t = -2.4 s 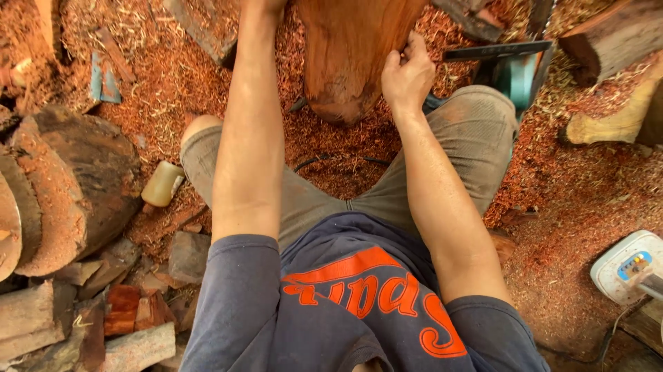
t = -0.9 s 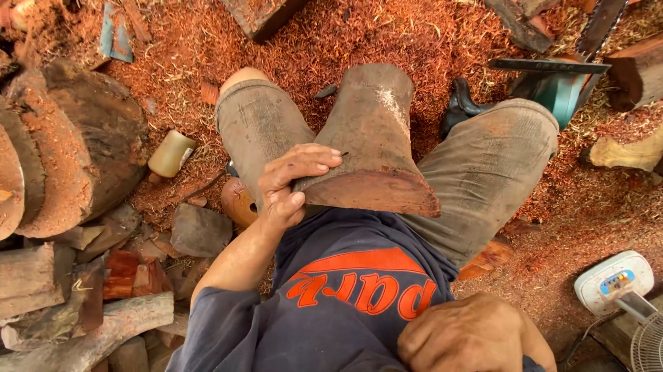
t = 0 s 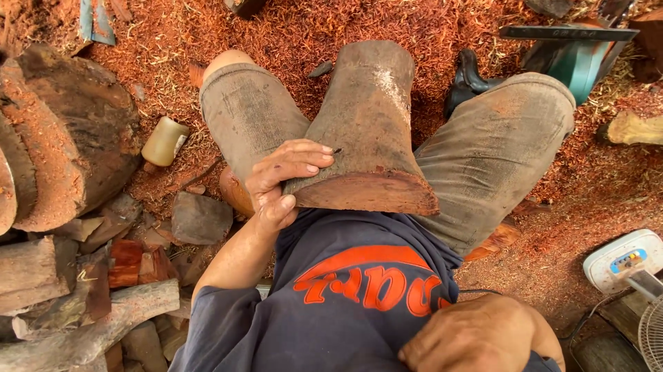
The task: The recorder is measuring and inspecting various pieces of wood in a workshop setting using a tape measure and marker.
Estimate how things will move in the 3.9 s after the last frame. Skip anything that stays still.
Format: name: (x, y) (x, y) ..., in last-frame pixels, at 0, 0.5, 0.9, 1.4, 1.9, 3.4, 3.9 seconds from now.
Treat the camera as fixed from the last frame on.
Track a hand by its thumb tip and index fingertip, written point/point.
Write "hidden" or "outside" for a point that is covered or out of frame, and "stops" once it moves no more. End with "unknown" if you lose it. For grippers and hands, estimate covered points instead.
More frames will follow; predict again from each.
reddish half-log wood slab: (365, 129) (369, 127) (362, 139) (362, 132) (385, 140) (371, 129) (364, 141)
orange and black tape measure: hidden hidden hidden hidden (199, 162) (245, 142) (271, 195)
left hand: (292, 200)/(315, 172) (299, 200)/(320, 172) (291, 186)/(312, 165) (317, 143)/(322, 138) (378, 85)/(372, 85) (245, 151)/(234, 129) (257, 213)/(266, 144)
right hand: outside (408, 200)/(425, 170) (380, 204)/(389, 184) (402, 188)/(409, 177) (423, 151)/(435, 163) (418, 155)/(425, 131) (383, 205)/(386, 170)

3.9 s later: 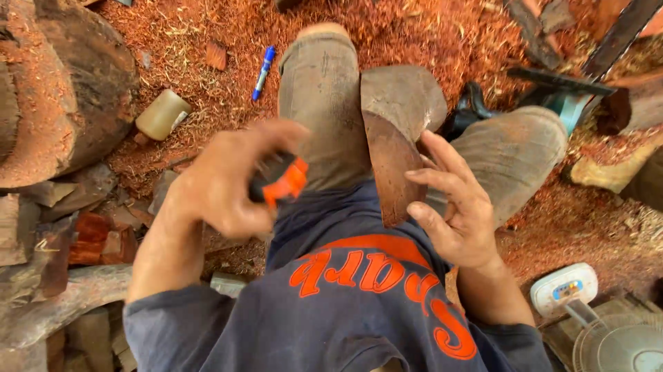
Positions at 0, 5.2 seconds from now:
reddish half-log wood slab: (399, 134) (396, 102)
orange and black tape measure: (279, 180) (333, 16)
left hand: (268, 196)/(297, 123) (304, 6)/outside
right hand: (409, 200)/(417, 166) (398, 192)/(419, 161)

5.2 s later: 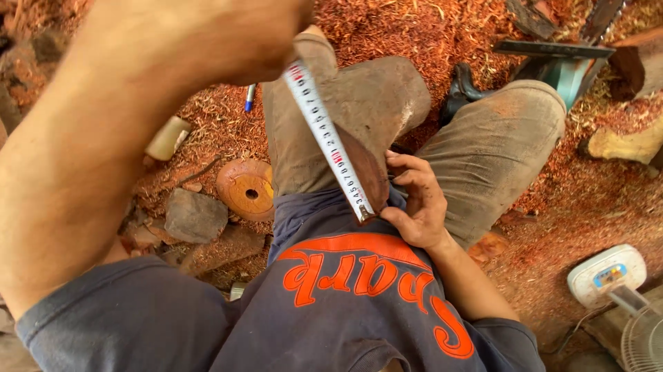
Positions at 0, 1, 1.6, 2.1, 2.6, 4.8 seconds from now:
reddish half-log wood slab: (373, 124) (356, 123) (429, 65) (349, 55) (321, 33) hidden
orange and black tape measure: (288, 57) (220, 184) (207, 171) (186, 148) hidden hidden
left hand: (262, 51)/(254, 39) (215, 168)/(211, 170) (181, 103)/(169, 97) (279, 36)/(273, 5) outside unknown
right hand: (381, 210)/(400, 178) (354, 177)/(381, 97) (490, 59)/(510, 31) outside (438, 18)/(443, 22) (470, 52)/outside

